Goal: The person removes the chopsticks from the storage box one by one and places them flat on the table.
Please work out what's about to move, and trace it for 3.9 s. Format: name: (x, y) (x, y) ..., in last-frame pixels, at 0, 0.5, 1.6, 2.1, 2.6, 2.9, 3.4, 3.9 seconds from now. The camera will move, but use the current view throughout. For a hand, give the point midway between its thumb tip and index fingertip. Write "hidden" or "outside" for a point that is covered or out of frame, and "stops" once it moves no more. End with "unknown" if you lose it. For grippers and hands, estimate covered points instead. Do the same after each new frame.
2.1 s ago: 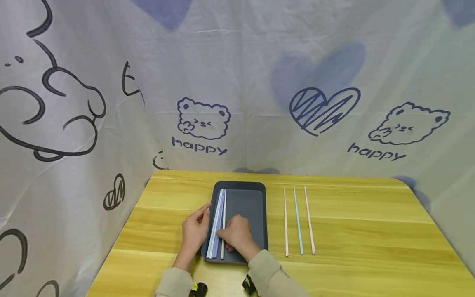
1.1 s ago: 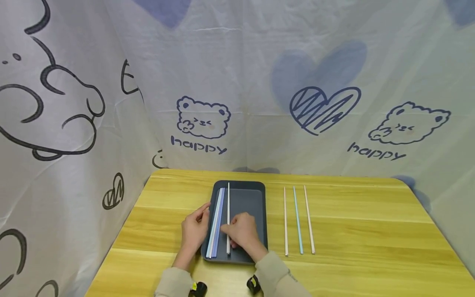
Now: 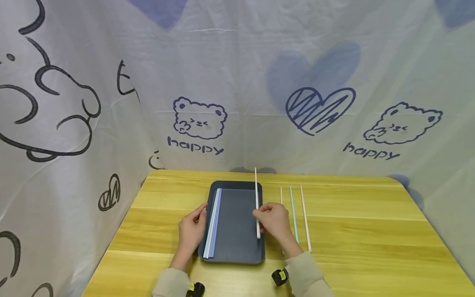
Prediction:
white chopstick: (257, 203) (276, 204) (308, 209) (312, 215) stops
right hand: (254, 210) (272, 211) (304, 216) (309, 221) (310, 224) (310, 224) (297, 214) (268, 210)

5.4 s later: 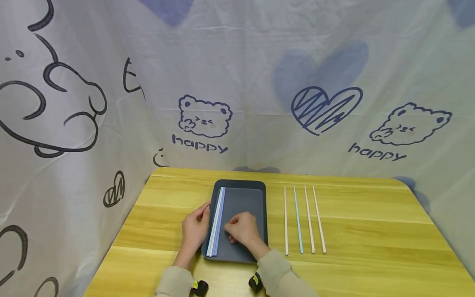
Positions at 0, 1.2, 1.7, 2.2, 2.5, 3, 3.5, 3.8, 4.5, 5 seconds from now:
purple-blue chopstick: (220, 221) (221, 221) (222, 221) (225, 221) (228, 220) (233, 216) (243, 212) (253, 206) (281, 203) (298, 205)
right hand: (226, 223) (222, 226) (222, 226) (223, 226) (228, 225) (234, 220) (243, 216) (252, 211) (278, 206) (294, 207)

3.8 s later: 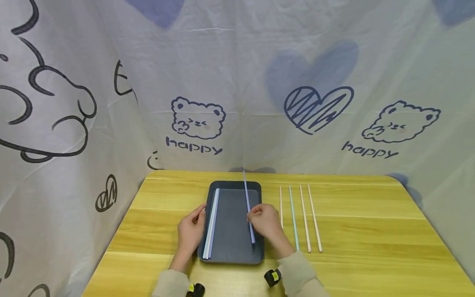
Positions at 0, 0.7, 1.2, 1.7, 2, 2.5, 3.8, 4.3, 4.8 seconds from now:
purple-blue chopstick: (249, 207) (277, 203) (293, 205) (308, 207) (320, 211) (324, 215) stops
right hand: (247, 212) (273, 206) (289, 206) (304, 209) (315, 213) (321, 217) (318, 216) (290, 206) (267, 204)

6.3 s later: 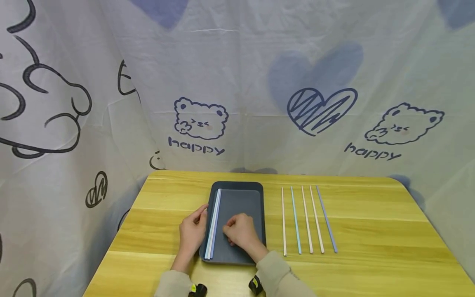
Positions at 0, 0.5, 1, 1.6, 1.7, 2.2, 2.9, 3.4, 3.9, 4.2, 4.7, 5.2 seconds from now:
purple-blue chopstick: (216, 224) (216, 224) (216, 223) (217, 223) (218, 223) (221, 223) (227, 223) (231, 218) (241, 215) (248, 208) (272, 204) (290, 202)
right hand: (225, 225) (217, 229) (214, 230) (215, 229) (216, 229) (222, 231) (226, 230) (229, 226) (239, 216) (247, 211) (268, 206) (286, 204)

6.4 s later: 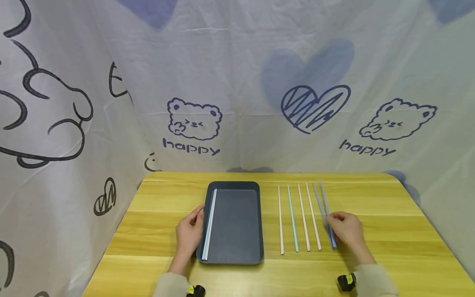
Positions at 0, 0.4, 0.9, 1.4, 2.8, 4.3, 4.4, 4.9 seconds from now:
right hand: (321, 214) (325, 215) (326, 216) (323, 213) (252, 211) (216, 228) stops

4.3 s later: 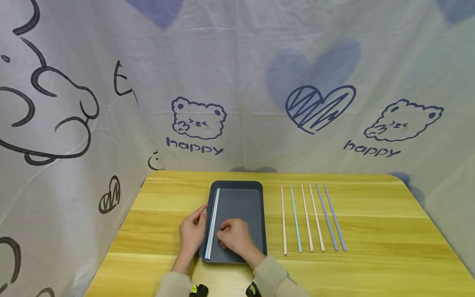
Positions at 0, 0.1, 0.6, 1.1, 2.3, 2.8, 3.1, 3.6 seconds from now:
white chopstick: (214, 224) (214, 224) (214, 224) (214, 223) (221, 223) (223, 219) (227, 216) (238, 209)
right hand: (219, 228) (218, 227) (216, 226) (215, 226) (218, 229) (223, 225) (226, 222) (236, 213)

